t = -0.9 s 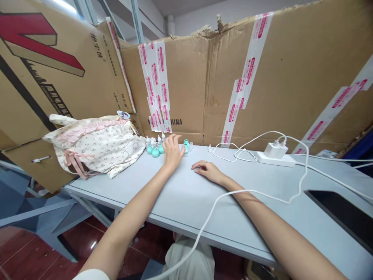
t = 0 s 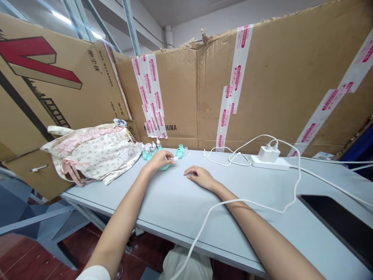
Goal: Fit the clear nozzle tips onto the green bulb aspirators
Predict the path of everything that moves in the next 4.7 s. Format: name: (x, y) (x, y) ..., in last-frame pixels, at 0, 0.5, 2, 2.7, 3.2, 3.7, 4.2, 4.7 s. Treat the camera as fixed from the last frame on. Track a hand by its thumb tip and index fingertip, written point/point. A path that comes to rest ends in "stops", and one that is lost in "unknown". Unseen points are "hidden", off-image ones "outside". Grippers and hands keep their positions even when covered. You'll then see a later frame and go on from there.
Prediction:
green bulb aspirator with nozzle: (167, 164) (136, 156) (141, 158) stops
green aspirator bulb: (180, 153) (180, 153) (179, 153) (174, 146) (191, 163) (188, 164) stops
clear plastic nozzle cup: hidden hidden hidden hidden (184, 164) (180, 155) (175, 154) (176, 155)
left hand: (174, 163)/(173, 159) (135, 148)/(131, 148) (180, 156)/(176, 152) (177, 149)/(172, 145) (193, 169)/(191, 162) (181, 154)/(183, 155) (175, 150)/(177, 154) (177, 151)/(178, 156)
right hand: (189, 177)/(185, 176) (189, 177)/(184, 177) (188, 177)/(185, 176) (189, 177)/(184, 176) (210, 163)/(206, 159) (201, 149)/(200, 147) (191, 151)/(190, 149) (187, 154)/(186, 150)

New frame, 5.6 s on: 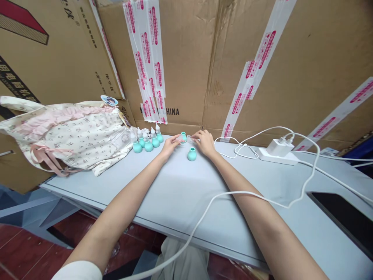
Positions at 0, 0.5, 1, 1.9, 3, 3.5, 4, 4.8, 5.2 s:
clear plastic nozzle cup: (178, 142) (180, 144) (179, 140) (193, 148) (191, 148) (193, 150) stops
left hand: (183, 140)/(182, 135) (182, 140)/(185, 137) (178, 138)/(184, 135) (196, 143)/(201, 143) (191, 142)/(197, 142) (198, 148)/(203, 145) (200, 151)/(202, 151) (200, 153)/(199, 157) (199, 153)/(200, 156)
right hand: (192, 139)/(190, 138) (192, 143)/(191, 144) (198, 141)/(198, 141) (199, 146)/(197, 147) (196, 154)/(197, 152) (199, 148)/(198, 147) (197, 151)/(196, 148) (197, 151)/(197, 151) (197, 150)/(197, 147)

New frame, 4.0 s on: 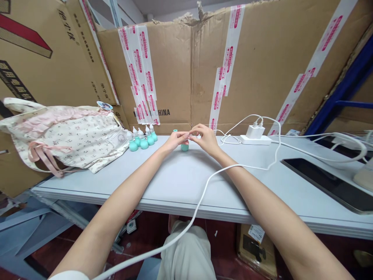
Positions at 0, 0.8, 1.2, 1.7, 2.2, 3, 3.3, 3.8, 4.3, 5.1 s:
clear plastic nozzle cup: (187, 137) (186, 138) (186, 137) (187, 138) (178, 134) (175, 127) (181, 133) (186, 132) (189, 136) (189, 136)
translucent white nozzle tip: hidden hidden hidden hidden (203, 139) (198, 136) (191, 129) (192, 130) (193, 136) (195, 134)
left hand: (191, 134)/(193, 137) (191, 135)/(191, 142) (190, 135)/(192, 140) (190, 134)/(193, 139) (181, 128)/(182, 127) (180, 127)/(178, 126) (184, 133)/(181, 133) (189, 132)/(186, 133) (189, 138)/(189, 137) (193, 141)/(186, 126)
right hand: (189, 136)/(188, 135) (189, 137)/(189, 136) (189, 136)/(188, 134) (189, 136)/(188, 133) (205, 134)/(203, 131) (201, 138)/(199, 137) (191, 129)/(195, 130) (192, 131)/(194, 130) (192, 136)/(197, 137) (194, 132)/(193, 132)

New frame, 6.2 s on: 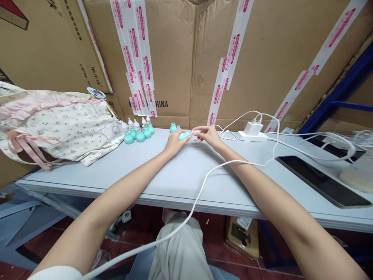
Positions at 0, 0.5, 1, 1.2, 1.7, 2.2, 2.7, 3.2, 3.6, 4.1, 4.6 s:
green aspirator bulb: (184, 136) (184, 137) (191, 132) (192, 133) (185, 152) (187, 148) (187, 144) (166, 139) (142, 143) (132, 141) (125, 143)
clear plastic nozzle cup: (193, 135) (191, 135) (192, 124) (192, 123) (178, 145) (180, 139) (183, 136) (165, 129) (139, 133) (134, 132) (127, 131)
translucent white nozzle tip: (198, 134) (196, 134) (193, 117) (192, 116) (173, 141) (176, 135) (181, 131) (165, 123) (138, 127) (133, 126) (129, 124)
right hand: (190, 134)/(192, 131) (188, 135)/(190, 133) (186, 134)/(186, 127) (188, 136)/(188, 132) (186, 155)/(181, 153) (185, 151)/(182, 149) (184, 147)/(184, 143) (183, 147)/(182, 137) (183, 150)/(180, 148) stops

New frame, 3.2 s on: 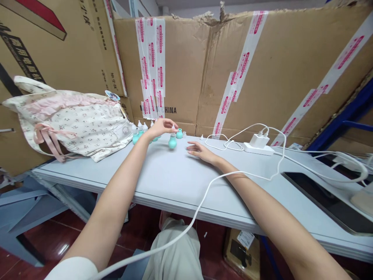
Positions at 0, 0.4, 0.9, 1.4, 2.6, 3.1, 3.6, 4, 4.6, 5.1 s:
green aspirator bulb: (173, 143) (149, 144) (140, 142) (134, 143) (138, 143) stops
clear plastic nozzle cup: (173, 134) (148, 135) (143, 133) (137, 132) stops
translucent white nozzle tip: (174, 128) (147, 130) (143, 128) (139, 126) (135, 127) stops
clear plastic nozzle cup: hidden hidden hidden hidden hidden (182, 134) (180, 135) (181, 130) (178, 133) (173, 135)
left hand: (179, 132)/(178, 127) (151, 132)/(149, 128) (148, 127)/(142, 118) (143, 127)/(140, 125) (138, 133)/(139, 128) (182, 136)/(183, 137) (179, 140)/(183, 136) (183, 137)/(182, 129) (180, 135)/(180, 133) (173, 137)/(168, 136)
right hand: (189, 152)/(187, 143) (188, 155)/(185, 153) (188, 155)/(186, 154) (188, 155)/(185, 154) (187, 159)/(183, 155) (192, 154)/(188, 149) (202, 138)/(203, 135) (183, 129)/(184, 130) (190, 135)/(189, 133) (193, 137)/(193, 137)

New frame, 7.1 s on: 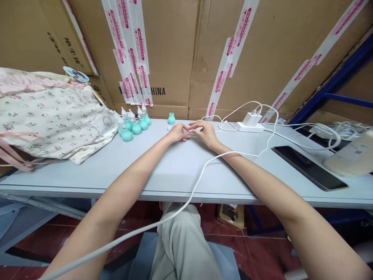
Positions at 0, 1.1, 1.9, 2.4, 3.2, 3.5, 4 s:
clear plastic nozzle cup: (186, 131) (189, 131) (193, 125) (193, 127) (190, 125) (188, 127) (163, 114)
left hand: (191, 138)/(190, 134) (194, 132)/(192, 130) (196, 122)/(196, 122) (194, 124)/(195, 125) (193, 126)/(195, 125) (192, 125)/(193, 128) (161, 108)/(164, 109)
right hand: (189, 129)/(189, 130) (188, 134)/(187, 130) (194, 124)/(194, 124) (192, 126)/(192, 126) (191, 126)/(192, 126) (189, 128)/(190, 126) (179, 128)/(176, 123)

